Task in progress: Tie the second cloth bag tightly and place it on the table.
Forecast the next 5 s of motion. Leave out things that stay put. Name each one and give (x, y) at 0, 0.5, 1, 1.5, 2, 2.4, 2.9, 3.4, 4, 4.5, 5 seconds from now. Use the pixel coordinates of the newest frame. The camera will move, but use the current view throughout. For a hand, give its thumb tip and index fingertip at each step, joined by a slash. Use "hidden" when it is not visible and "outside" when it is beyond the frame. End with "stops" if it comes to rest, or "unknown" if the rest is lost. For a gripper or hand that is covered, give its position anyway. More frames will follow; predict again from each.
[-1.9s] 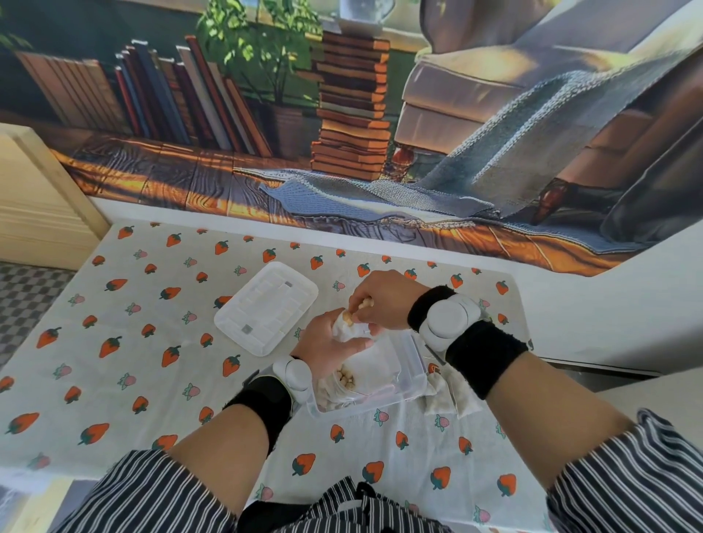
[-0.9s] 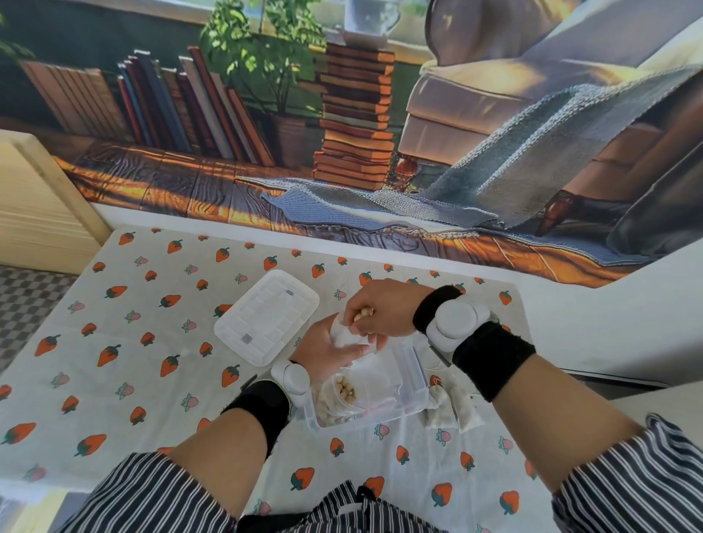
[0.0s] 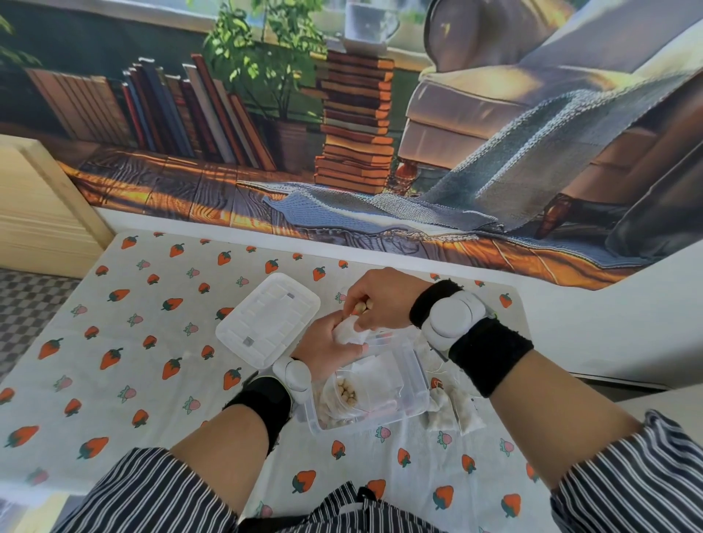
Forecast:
handful of small beige pieces: (364, 307) (382, 299) (375, 302) (375, 304) (374, 306) (373, 307) (362, 303) (365, 308) hidden hidden hidden
left hand: (369, 344)/(365, 324) (366, 341)/(356, 335) (366, 344)/(354, 332) (372, 344)/(359, 338) (376, 349)/(364, 327) (369, 339)/(366, 333) (370, 340)/(370, 324) (370, 343)/(368, 326) (370, 347)/(367, 331) (370, 345)/(370, 338) (370, 343)/(371, 325)
right hand: (353, 323)/(347, 313) (374, 304)/(374, 312) (370, 304)/(363, 317) (363, 327)/(377, 338) (356, 334)/(356, 331) (352, 322)/(364, 326) (348, 321)/(349, 317) (346, 329)/(355, 316) (358, 314)/(356, 316) (347, 337)/(353, 332) (356, 317)/(351, 318)

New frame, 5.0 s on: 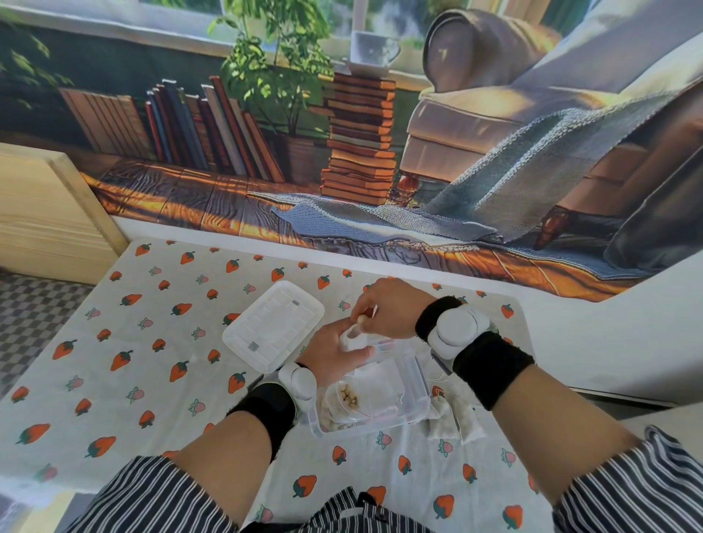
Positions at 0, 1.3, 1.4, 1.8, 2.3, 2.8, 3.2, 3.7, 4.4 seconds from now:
small white cloth bag: (354, 339) (350, 333) (348, 330) (345, 335) (343, 333) (335, 335) (326, 341) (331, 329) (333, 322)
left hand: (371, 346)/(372, 328) (376, 341)/(369, 320) (374, 339)/(360, 330) (370, 341)/(357, 334) (372, 341)/(366, 328) (357, 345)/(332, 347) (346, 351)/(327, 348) (350, 339)/(337, 337) (352, 331)/(334, 329)
right hand: (358, 320)/(353, 322) (350, 326)/(346, 321) (354, 313)/(351, 309) (352, 332)/(351, 341) (340, 338)/(348, 324) (360, 301)/(365, 307) (334, 331)/(329, 337) (334, 324)/(333, 329) (333, 327)/(335, 327)

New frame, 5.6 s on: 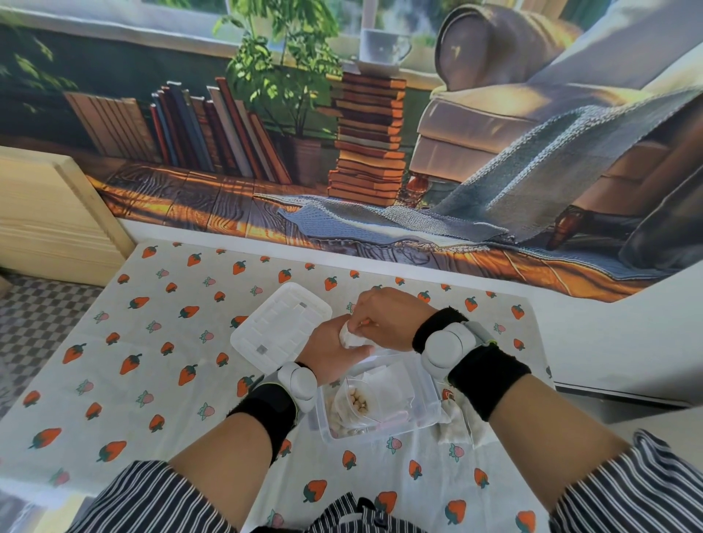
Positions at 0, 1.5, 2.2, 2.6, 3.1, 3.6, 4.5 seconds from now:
small white cloth bag: (351, 335) (353, 343) (337, 354) (332, 359) (333, 360) (332, 356) (358, 342)
handful of small beige pieces: hidden hidden hidden hidden (362, 395) (369, 396) (376, 319)
left hand: (370, 346)/(365, 334) (376, 356)/(367, 348) (356, 367)/(342, 361) (353, 371)/(339, 362) (354, 372)/(344, 363) (353, 366)/(339, 362) (379, 353)/(371, 343)
right hand: (362, 327)/(353, 341) (358, 324)/(354, 319) (352, 402)/(356, 404) (354, 408)/(358, 411) (359, 403)/(354, 403) (357, 403)/(353, 402) (366, 330)/(366, 333)

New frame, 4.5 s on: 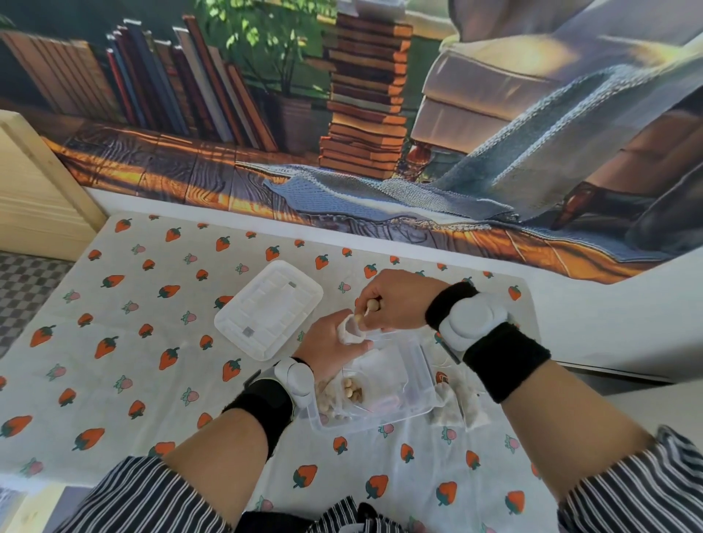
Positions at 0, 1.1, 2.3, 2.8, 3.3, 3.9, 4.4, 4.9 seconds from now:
small white cloth bag: (351, 330) (351, 326) (356, 323) (350, 323) (330, 334) (323, 337) (320, 341) (326, 333)
handful of small beige pieces: (372, 306) (355, 321) hidden hidden hidden hidden hidden hidden
handful of small beige pieces: hidden hidden hidden hidden hidden hidden (347, 392) (371, 345)
left hand: (374, 341)/(365, 330) (371, 337)/(372, 323) (383, 334)/(368, 323) (372, 342)/(363, 329) (352, 351)/(335, 342) (345, 355)/(328, 345) (343, 356)/(327, 348) (351, 351)/(333, 341)
right hand: (361, 318)/(360, 320) (356, 321)/(348, 313) (363, 331)/(358, 321) (348, 319)/(356, 312) (357, 389)/(363, 396) (343, 387)/(347, 395) (344, 393)/(348, 406) (367, 351)/(368, 365)

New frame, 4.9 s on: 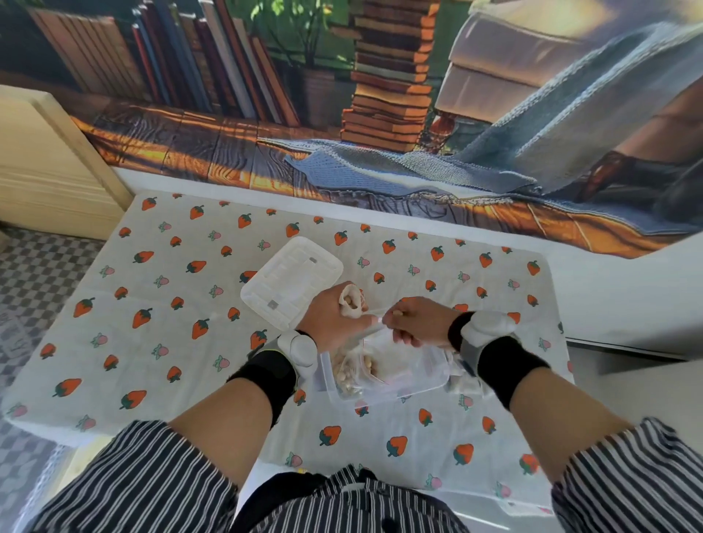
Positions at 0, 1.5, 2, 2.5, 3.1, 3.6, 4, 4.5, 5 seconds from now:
small white cloth bag: (351, 302) (371, 293) (374, 287) (374, 284) (377, 285) (358, 296) (351, 307) (355, 315) (349, 312)
handful of small beige pieces: (394, 314) (373, 287) (376, 282) hidden hidden hidden hidden hidden hidden
left hand: (376, 319)/(358, 310) (391, 307)/(390, 294) (394, 303)/(392, 294) (397, 298)/(392, 284) (400, 303)/(395, 283) (385, 313)/(366, 302) (374, 323)/(359, 306) (376, 331)/(362, 314) (370, 327)/(354, 318)
right hand: (390, 320)/(391, 333) (373, 288)/(366, 288) (374, 277)/(369, 276) (378, 276)/(373, 267) (375, 265)/(377, 269) (401, 320)/(400, 331) (360, 368)/(366, 370) (362, 364)/(368, 370) (361, 357)/(366, 366)

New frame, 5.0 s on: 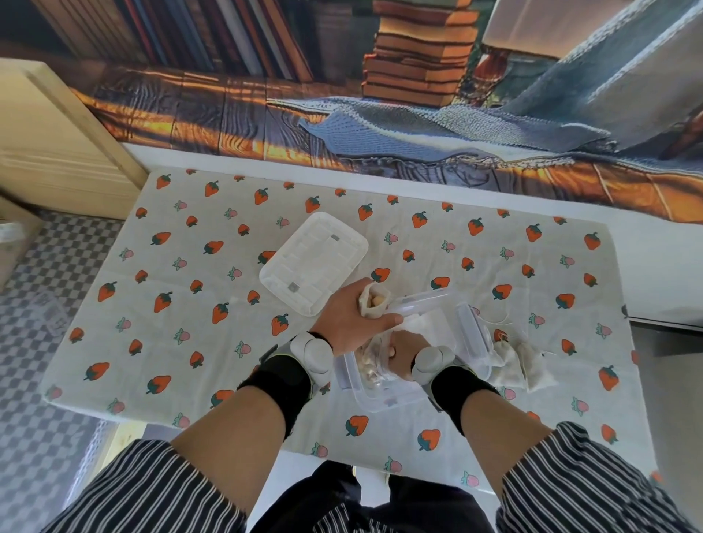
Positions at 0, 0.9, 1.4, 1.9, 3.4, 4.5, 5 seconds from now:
small white cloth bag: (375, 301) (383, 301) (400, 290) (404, 282) (402, 276) (404, 263) (408, 261)
handful of small beige pieces: hidden hidden (416, 258) (400, 262) (399, 269) hidden hidden
left hand: (400, 318)/(380, 308) (405, 320)/(390, 308) (430, 314)/(420, 285) (432, 297)/(424, 277) (429, 292)/(424, 270) (419, 288)/(420, 263) (428, 285)/(422, 260)
right hand: (390, 346)/(395, 357) (413, 349)/(406, 347) (417, 261)/(415, 254) (401, 271)/(399, 260) (402, 273)/(405, 261) (401, 267)/(408, 265) (417, 272)/(415, 253)

